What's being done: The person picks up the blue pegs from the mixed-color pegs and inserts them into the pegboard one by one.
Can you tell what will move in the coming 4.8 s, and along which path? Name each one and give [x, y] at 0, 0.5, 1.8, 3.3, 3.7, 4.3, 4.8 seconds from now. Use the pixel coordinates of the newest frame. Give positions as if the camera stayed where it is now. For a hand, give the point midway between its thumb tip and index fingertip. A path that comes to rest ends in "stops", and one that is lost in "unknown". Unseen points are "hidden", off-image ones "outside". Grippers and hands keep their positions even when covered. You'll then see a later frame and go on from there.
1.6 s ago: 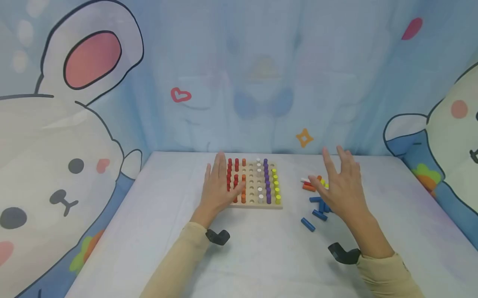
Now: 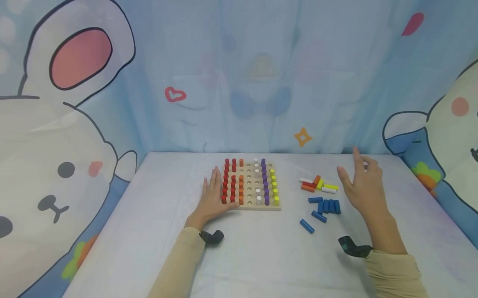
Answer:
right hand: [357, 158] [361, 162] [353, 194] [347, 200] stops

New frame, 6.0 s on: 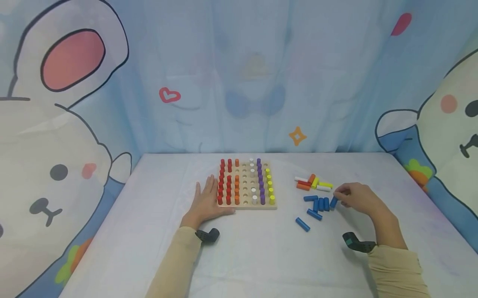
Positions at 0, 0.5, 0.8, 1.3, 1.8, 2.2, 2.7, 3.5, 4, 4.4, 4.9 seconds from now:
blue cylindrical peg: [335, 201] [323, 191] [311, 185] [294, 174] [270, 165] [259, 157] [250, 157] [245, 161] stops
right hand: [345, 194] [333, 185] [322, 179] [308, 171] [285, 162] [273, 156] [263, 155] [257, 157] stops

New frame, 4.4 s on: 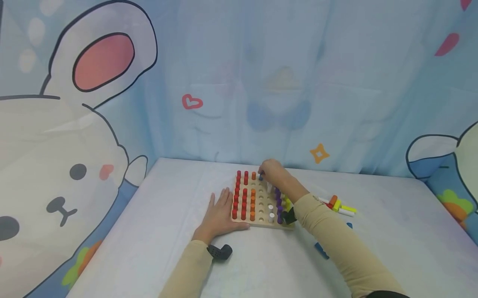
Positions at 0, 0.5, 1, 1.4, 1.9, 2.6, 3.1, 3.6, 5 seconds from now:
blue cylindrical peg: [350, 232] [350, 232] [350, 232] [350, 232] [350, 232] [350, 232] [350, 232] [350, 232] [349, 221]
right hand: [273, 173] [272, 174] [287, 171] [314, 182] [347, 205] [362, 231] [360, 232] [357, 232] [353, 223]

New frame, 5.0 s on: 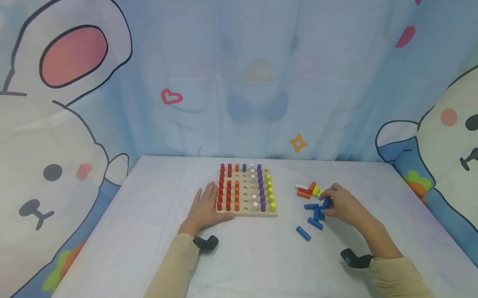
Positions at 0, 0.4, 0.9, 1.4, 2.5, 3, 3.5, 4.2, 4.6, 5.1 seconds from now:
blue cylindrical peg: [326, 203] [321, 197] [306, 188] [295, 182] [267, 169] [251, 167] [249, 168] [246, 173] stops
right hand: [331, 205] [326, 197] [316, 188] [307, 178] [280, 163] [264, 164] [262, 164] [258, 170] stops

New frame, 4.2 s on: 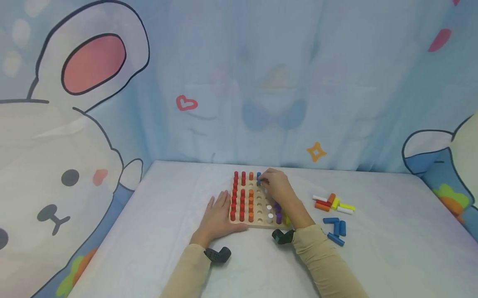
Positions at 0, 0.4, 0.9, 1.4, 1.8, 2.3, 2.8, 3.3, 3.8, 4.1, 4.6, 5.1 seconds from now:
right hand: [273, 179] [271, 180] [271, 180] [275, 180] [275, 182] [279, 176] [291, 177] [325, 187] [340, 197] [349, 207] [353, 225] [352, 227]

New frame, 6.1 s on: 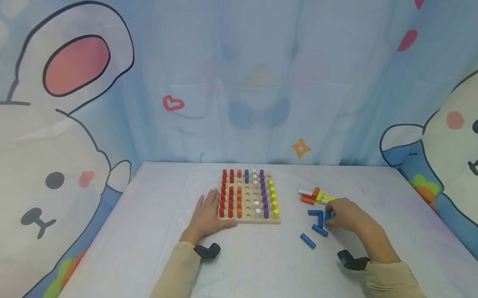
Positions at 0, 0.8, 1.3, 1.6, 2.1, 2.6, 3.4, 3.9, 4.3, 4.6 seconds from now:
blue cylindrical peg: [328, 215] [322, 205] [315, 194] [306, 187] [285, 176] [263, 182] [248, 183] stops
right hand: [336, 216] [328, 208] [319, 195] [313, 187] [295, 174] [273, 178] [261, 180] stops

